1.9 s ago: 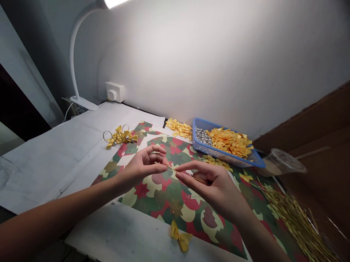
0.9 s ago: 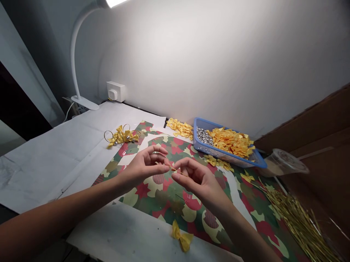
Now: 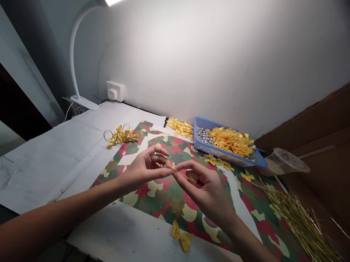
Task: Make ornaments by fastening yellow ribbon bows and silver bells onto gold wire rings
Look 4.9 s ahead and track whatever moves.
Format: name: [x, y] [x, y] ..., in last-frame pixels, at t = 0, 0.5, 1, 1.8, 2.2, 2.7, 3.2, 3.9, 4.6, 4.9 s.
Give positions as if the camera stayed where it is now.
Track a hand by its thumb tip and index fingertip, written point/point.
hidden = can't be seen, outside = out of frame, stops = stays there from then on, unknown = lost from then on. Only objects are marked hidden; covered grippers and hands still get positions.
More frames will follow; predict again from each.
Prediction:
left hand: [174, 172]/[167, 158] [173, 168]/[166, 156] [170, 173]/[170, 163] [174, 176]/[167, 159] [173, 172]/[165, 158] [173, 170]/[163, 158] [173, 169]/[167, 155] [169, 164]/[166, 155] [167, 175]/[168, 177] [168, 174]/[168, 175]
right hand: [175, 172]/[174, 175] [177, 172]/[175, 175] [179, 172]/[177, 175] [178, 172]/[177, 175] [179, 174]/[175, 174] [180, 176]/[177, 177] [181, 175]/[179, 180] [182, 173]/[181, 180] [180, 178]/[178, 184] [183, 176]/[180, 183]

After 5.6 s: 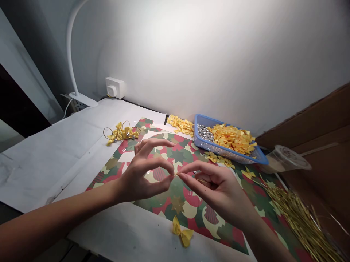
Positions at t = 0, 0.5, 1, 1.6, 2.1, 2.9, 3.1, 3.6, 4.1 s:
left hand: [168, 173]/[170, 175] [167, 173]/[168, 173] [168, 171]/[171, 176] [166, 174]/[168, 173] [174, 177]/[175, 176] [174, 175]/[171, 178] [173, 174]/[172, 178] [174, 173]/[174, 180] [173, 177]/[173, 181]
right hand: [182, 175]/[180, 181] [186, 173]/[183, 179] [183, 174]/[182, 180] [187, 171]/[186, 177] [186, 172]/[184, 179] [189, 170]/[188, 177] [190, 169]/[188, 177] [189, 171]/[187, 178] [191, 169]/[189, 177]

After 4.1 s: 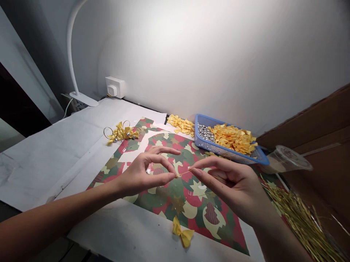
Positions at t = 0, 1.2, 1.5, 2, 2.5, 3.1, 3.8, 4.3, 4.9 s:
thin gold wire tie: [184, 172] [182, 171] [183, 170] [184, 170] [184, 170] [185, 170] [172, 172] [172, 173] [175, 173]
left hand: [174, 177]/[174, 180] [176, 173]/[170, 176] [175, 172]/[169, 174] [175, 172]/[169, 175] [177, 173]/[169, 175] [176, 174]/[169, 176] [174, 170]/[167, 173] [173, 165]/[170, 167] [172, 172]/[172, 172]
right hand: [193, 169]/[191, 176] [193, 175]/[191, 181] [194, 174]/[192, 180] [194, 172]/[193, 180] [195, 171]/[193, 178] [196, 171]/[193, 178] [170, 173]/[169, 170] [174, 172]/[172, 179] [176, 173]/[173, 181]

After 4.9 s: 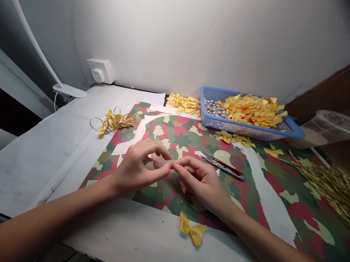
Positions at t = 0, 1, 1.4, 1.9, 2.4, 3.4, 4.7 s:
thin gold wire tie: [173, 163] [176, 166] [176, 165] [176, 167] [175, 165] [177, 165] [171, 176]
left hand: [169, 162]/[169, 163] [171, 165]/[171, 170] [165, 164]/[169, 161] [170, 167]/[167, 162] [169, 164]/[165, 160] [166, 159]/[179, 171] [175, 189]/[166, 188]

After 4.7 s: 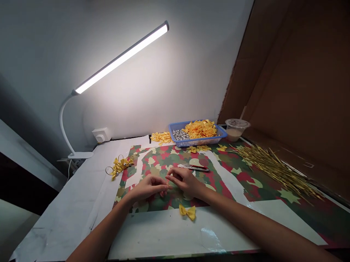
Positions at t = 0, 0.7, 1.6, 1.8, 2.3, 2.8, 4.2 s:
left hand: [171, 187]/[169, 193] [170, 176]/[168, 187] [170, 174]/[170, 180] [169, 174]/[169, 179] [168, 178]/[169, 174] [168, 177]/[168, 172] [167, 174]/[162, 171]
right hand: [166, 176]/[169, 181] [171, 172]/[171, 173] [170, 178]/[168, 182] [171, 179]/[168, 182] [172, 178]/[170, 184] [174, 177]/[167, 180] [170, 177]/[171, 180]

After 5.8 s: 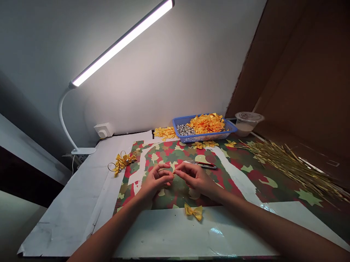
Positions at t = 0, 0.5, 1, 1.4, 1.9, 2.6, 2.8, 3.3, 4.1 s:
left hand: [176, 176]/[170, 168] [173, 177]/[168, 169] [171, 177]/[168, 169] [173, 179]/[169, 170] [170, 180]/[169, 183] [170, 177]/[171, 181] [169, 177]/[171, 181] [176, 178]/[174, 177] [176, 175]/[173, 178]

